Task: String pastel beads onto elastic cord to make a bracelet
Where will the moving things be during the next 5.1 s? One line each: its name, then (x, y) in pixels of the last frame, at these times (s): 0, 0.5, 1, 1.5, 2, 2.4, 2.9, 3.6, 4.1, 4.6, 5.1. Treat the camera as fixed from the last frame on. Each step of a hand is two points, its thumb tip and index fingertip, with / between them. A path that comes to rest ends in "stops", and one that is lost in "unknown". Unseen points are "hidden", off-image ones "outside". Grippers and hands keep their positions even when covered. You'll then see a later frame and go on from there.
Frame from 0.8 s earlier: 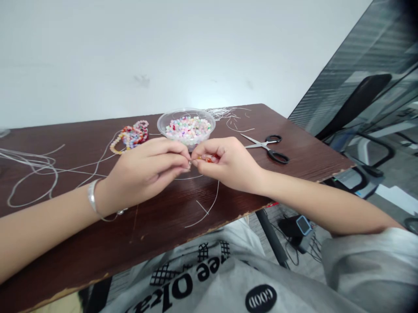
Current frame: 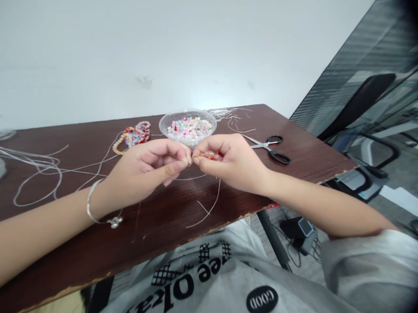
orange and pink beaded bracelet: (208, 156) (199, 151) (189, 151) (188, 154) (187, 156) (192, 171) (197, 174) (195, 176) (195, 176) (192, 159) (198, 161)
left hand: (185, 165)/(186, 165) (193, 154)/(193, 166) (190, 154)/(192, 158) (192, 156)/(195, 159) (193, 158)/(193, 165) (196, 164)/(192, 172) (195, 162)/(187, 179) (195, 164)/(190, 182) (193, 168)/(191, 183) (186, 158)/(180, 168) (188, 161)/(185, 171)
right hand: (200, 162)/(195, 164) (193, 155)/(194, 160) (198, 156)/(196, 152) (188, 164)/(188, 160) (184, 169)/(194, 178) (202, 172)/(207, 179) (199, 156)/(200, 160) (197, 158)/(200, 162) (190, 160)/(193, 162) (191, 161)/(190, 160) (193, 163)/(191, 163)

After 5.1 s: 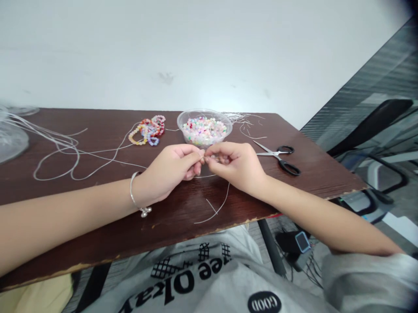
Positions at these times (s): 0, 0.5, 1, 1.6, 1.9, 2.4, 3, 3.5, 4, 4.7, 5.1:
orange and pink beaded bracelet: (214, 159) (212, 156) (227, 166) (229, 168) (228, 169) (228, 167) (225, 175) stops
left hand: (205, 158)/(201, 167) (207, 152)/(205, 164) (202, 153)/(204, 158) (203, 155)/(205, 160) (206, 154)/(207, 156) (210, 147)/(209, 155) (209, 149)/(205, 154) (200, 147)/(201, 145) (204, 160)/(203, 159) (200, 158)/(203, 160) (194, 154)/(196, 161)
right hand: (209, 161)/(206, 160) (208, 156)/(208, 158) (214, 157)/(212, 159) (213, 159)/(213, 160) (213, 157)/(213, 158) (211, 151)/(213, 154) (208, 154)/(211, 157) stops

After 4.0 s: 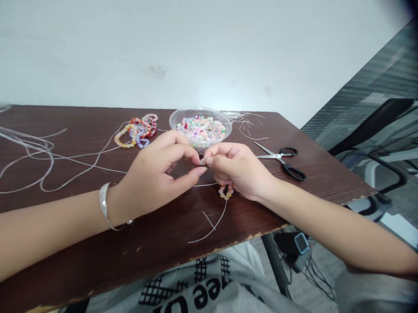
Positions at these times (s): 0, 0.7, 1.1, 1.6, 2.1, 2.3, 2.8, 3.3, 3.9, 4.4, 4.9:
orange and pink beaded bracelet: (225, 187) (225, 186) (225, 186) (224, 189) (228, 179) (229, 178) (203, 171) (197, 174) (191, 177) (192, 178) (186, 182)
black-handled scissors: (279, 156) (279, 156) (279, 156) (279, 156) (279, 156) (279, 156) (279, 156) (279, 156) (281, 162) (323, 193) (310, 245)
left hand: (200, 169)/(198, 167) (194, 165)/(199, 168) (188, 161)/(190, 169) (191, 162)/(190, 167) (191, 162)/(188, 165) (193, 164)/(190, 165) (205, 166)/(193, 180) (203, 171)/(187, 188) (166, 190)/(174, 189) (174, 192)/(169, 194) (163, 200)/(158, 204)
right hand: (207, 161)/(207, 163) (206, 162)/(208, 165) (207, 163)/(208, 165) (205, 158)/(205, 164) (209, 161)/(208, 166) (208, 160)/(206, 165) (205, 170)/(202, 173) (207, 173)/(209, 177) (295, 174)/(284, 164) (331, 207)/(340, 199) outside/(296, 258)

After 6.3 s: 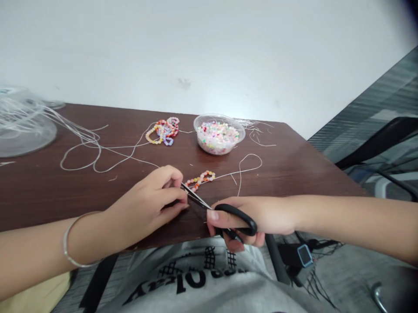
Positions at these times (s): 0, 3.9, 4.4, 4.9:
orange and pink beaded bracelet: (200, 181) (195, 187) stops
left hand: (181, 199)/(182, 204) (173, 216)/(171, 228) (170, 211)/(161, 222) (171, 212)/(169, 224)
right hand: (203, 214)/(216, 235) (193, 238)/(207, 245) (184, 242)/(202, 244) (196, 232)/(226, 239)

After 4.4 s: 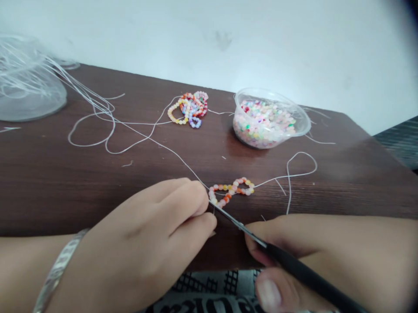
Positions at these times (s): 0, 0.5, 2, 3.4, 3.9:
black-handled scissors: (260, 243) (262, 241) (362, 162) (405, 197) (405, 197)
left hand: (199, 223)/(187, 237) (201, 226)/(198, 242) (208, 153)/(201, 163) (361, 124)/(305, 165) (293, 204)/(261, 215)
right hand: outside/(251, 292) (266, 307)/(301, 304) (379, 177)/(354, 160) unknown

